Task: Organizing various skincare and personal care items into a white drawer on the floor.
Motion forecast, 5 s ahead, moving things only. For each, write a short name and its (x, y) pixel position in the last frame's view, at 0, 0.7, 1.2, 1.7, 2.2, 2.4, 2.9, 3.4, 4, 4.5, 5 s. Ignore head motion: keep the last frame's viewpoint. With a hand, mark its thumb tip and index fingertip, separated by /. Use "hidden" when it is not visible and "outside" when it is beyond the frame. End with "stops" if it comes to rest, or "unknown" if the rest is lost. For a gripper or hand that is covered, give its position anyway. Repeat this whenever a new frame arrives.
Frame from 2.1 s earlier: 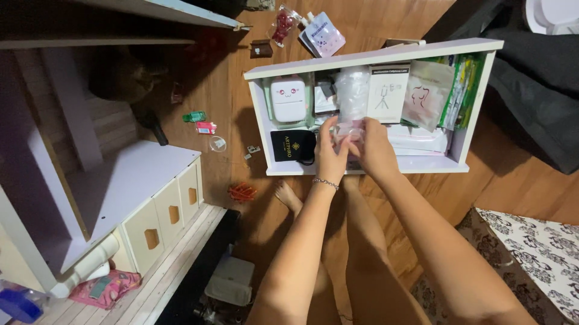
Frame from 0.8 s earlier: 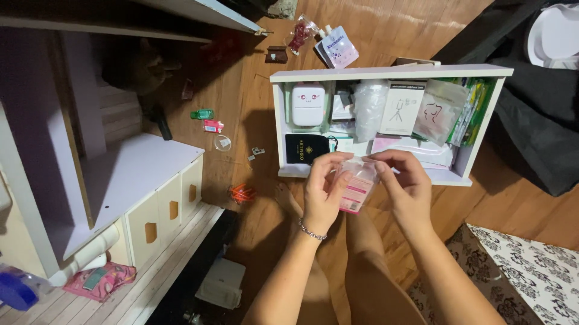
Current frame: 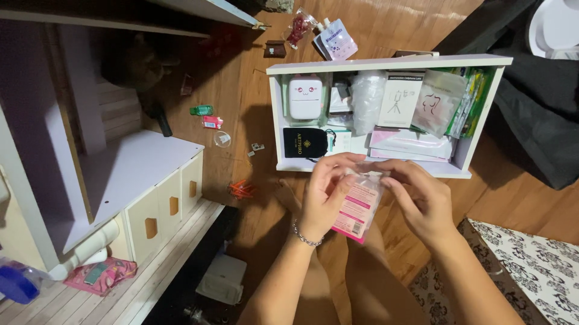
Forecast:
pink Gluta sachet in clear wrap: (356, 208) (359, 211) (354, 203) (343, 158) (350, 102) (350, 103) (319, 110) stops
small yellow blade packet: (251, 154) (251, 154) (251, 154) (251, 154) (251, 154) (251, 154) (251, 154) (251, 154) (256, 180) hidden hidden
small white-green blade packets: (257, 147) (257, 147) (257, 147) (257, 147) (257, 147) (257, 147) (257, 147) (257, 147) (255, 165) (253, 172) (251, 180)
thin metal stick: hidden hidden hidden hidden hidden hidden hidden (216, 179) (216, 179) (218, 180) (218, 191)
left hand: (354, 177)/(354, 165) (359, 187)/(349, 161) (350, 178)/(345, 170) (333, 145)/(329, 131) (320, 165)/(314, 150) (300, 189)/(299, 179) (274, 213)/(271, 202) (258, 186)/(253, 186) (250, 179)/(243, 180) (241, 181)/(241, 184) (239, 190)/(241, 190)
right hand: (386, 182)/(383, 166) (392, 193)/(381, 182) (374, 190)/(368, 178) (347, 173)/(359, 140) (339, 125)/(356, 110) (331, 126)/(349, 113) (254, 204)/(254, 200) (261, 172)/(257, 165) (247, 169)/(244, 163) (251, 177)/(250, 173) (243, 184)/(242, 182)

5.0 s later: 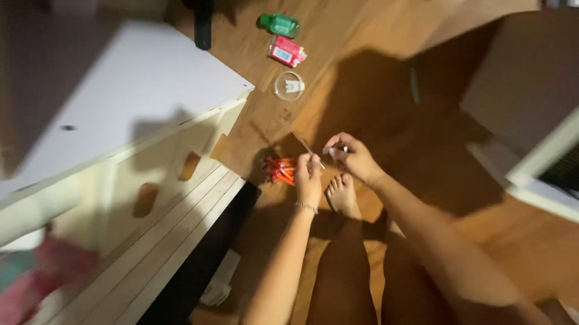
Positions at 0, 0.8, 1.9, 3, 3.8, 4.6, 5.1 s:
white drawer: (543, 172) (543, 172) (543, 172) (543, 172) outside outside outside
small white-green blade packets: (333, 150) hidden outside outside stops
left hand: (316, 158)/(316, 159) outside outside outside (554, 87)/(533, 48) (536, 53)/(506, 44) outside/(573, 56)
right hand: (332, 152)/(330, 148) outside outside outside outside outside outside

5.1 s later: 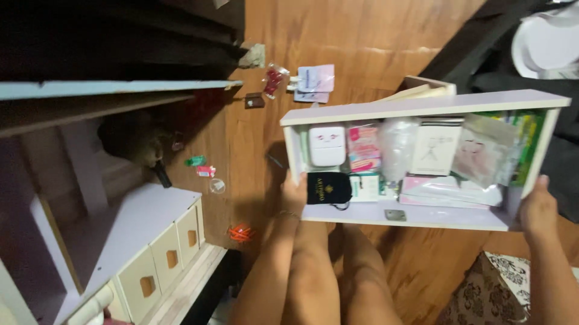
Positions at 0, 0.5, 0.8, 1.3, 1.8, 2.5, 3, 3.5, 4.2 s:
white drawer: (418, 162) (425, 168) (394, 158) stops
clear round plastic lid: (216, 186) (216, 186) (216, 186) (216, 186) (235, 209) (234, 213) (251, 164) (251, 157) (283, 321)
small light blue strip: (275, 161) (275, 161) (275, 161) (275, 161) (266, 182) (249, 154) (262, 173) (273, 177) hidden
thin bent hairpin: hidden hidden hidden (252, 149) (252, 149) (253, 152) (268, 173) hidden hidden
red envelope with gold characters: (231, 127) (231, 127) (231, 127) (231, 127) (231, 127) (231, 127) (231, 127) (236, 146) (313, 275)
left hand: (304, 173)/(300, 169) (320, 188)/(298, 174) (279, 219)/(270, 210) (261, 233)/(254, 230) (242, 209)/(233, 209) (224, 211)/(224, 209) (237, 150)/(236, 149) (237, 152)/(236, 149) (291, 294)/(289, 294)
right hand: (544, 179)/(520, 205) (456, 208)/(474, 201) (280, 234)/(276, 224) (283, 194)/(287, 186) (283, 183)/(282, 180) (263, 152)/(261, 145) (272, 175)/(272, 178) (280, 180)/(287, 183) (331, 285)/(344, 295)

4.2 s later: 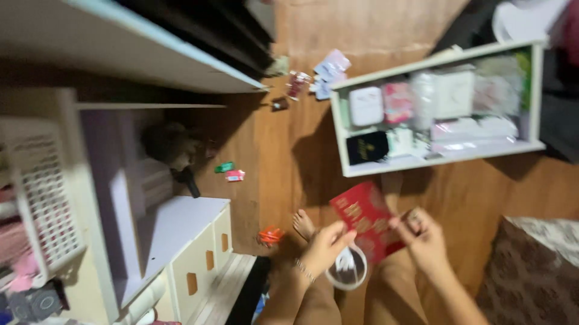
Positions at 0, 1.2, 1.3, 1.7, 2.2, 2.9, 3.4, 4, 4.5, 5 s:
clear round plastic lid: (346, 266) (457, 135) (454, 138) (451, 128) (410, 146) (376, 144) stops
small light blue strip: hidden (503, 90) (498, 96) hidden hidden hidden hidden (279, 252) (394, 191) (488, 175)
thin bent hairpin: hidden hidden hidden (483, 104) (432, 143) (358, 180) (306, 206) hidden hidden hidden
red envelope with gold characters: (369, 219) (465, 122) (464, 124) (471, 131) stops
left hand: (353, 233)/(349, 235) (444, 111)/(434, 124) (444, 113)/(433, 127) (436, 104)/(429, 115) (383, 137)/(381, 138) (368, 168)/(361, 159) (315, 228)/(305, 221) (283, 256)/(282, 255) (384, 198)/(387, 197) (449, 184)/(449, 185)
right hand: (393, 222)/(410, 230) (499, 112)/(498, 105) (495, 116)/(496, 110) (479, 106)/(479, 119) (422, 145)/(417, 147) (395, 136)/(386, 150) (303, 205)/(298, 210) (294, 214)/(286, 216) (427, 138)/(429, 132) (472, 181)/(464, 172)

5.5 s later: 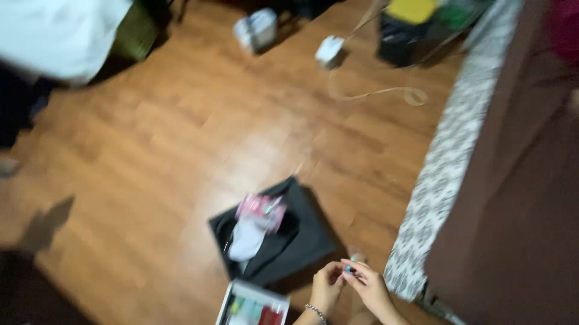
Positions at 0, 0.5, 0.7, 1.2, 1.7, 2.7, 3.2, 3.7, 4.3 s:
small light blue strip: (348, 269) (365, 256) (377, 243) (403, 212) hidden hidden hidden hidden hidden
left hand: (348, 274)/(349, 271) (363, 259)/(361, 252) (379, 245)/(375, 239) (379, 193)/(376, 191) (376, 161)/(369, 160) (386, 175)/(370, 164) (377, 237)/(347, 223) outside outside
right hand: (348, 276)/(344, 263) (364, 257)/(361, 251) (372, 247)/(366, 243) (404, 213)/(400, 209) (390, 177)/(390, 178) (402, 206)/(397, 202) (409, 184)/(402, 185) (336, 237)/(334, 238) outside

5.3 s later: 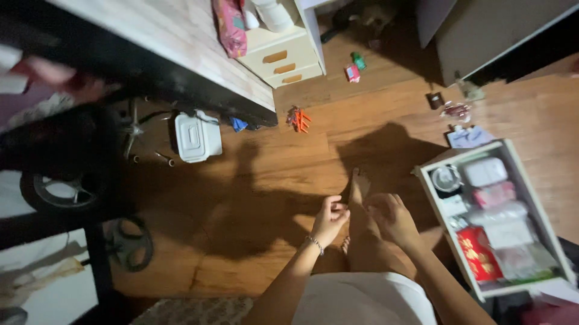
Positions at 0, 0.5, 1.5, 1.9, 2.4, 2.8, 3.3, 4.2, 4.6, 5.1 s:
bunch of orange razors: (299, 120) (299, 120) (300, 114) (303, 114) (338, 99) (353, 86) (345, 2) outside outside outside
pink hair claw clip: (290, 119) (290, 119) (294, 125) (295, 124) (320, 106) (332, 87) (319, 9) outside outside hidden
left hand: (348, 211)/(339, 197) (302, 150)/(308, 151) (299, 129)/(293, 128) (301, 130)/(295, 126) (322, 120)/(318, 116) (339, 109)/(333, 98) (328, 32)/(322, 25) (318, 9)/(310, 1) (320, 19)/(310, 16) (360, 98)/(353, 92)
right hand: (372, 212)/(376, 200) (306, 146)/(318, 129) (301, 127)/(306, 119) (301, 125)/(308, 117) (335, 120)/(338, 111) (345, 107)/(348, 100) (337, 17)/(341, 15) (337, 0)/outside (342, 12)/outside (372, 96)/(381, 90)

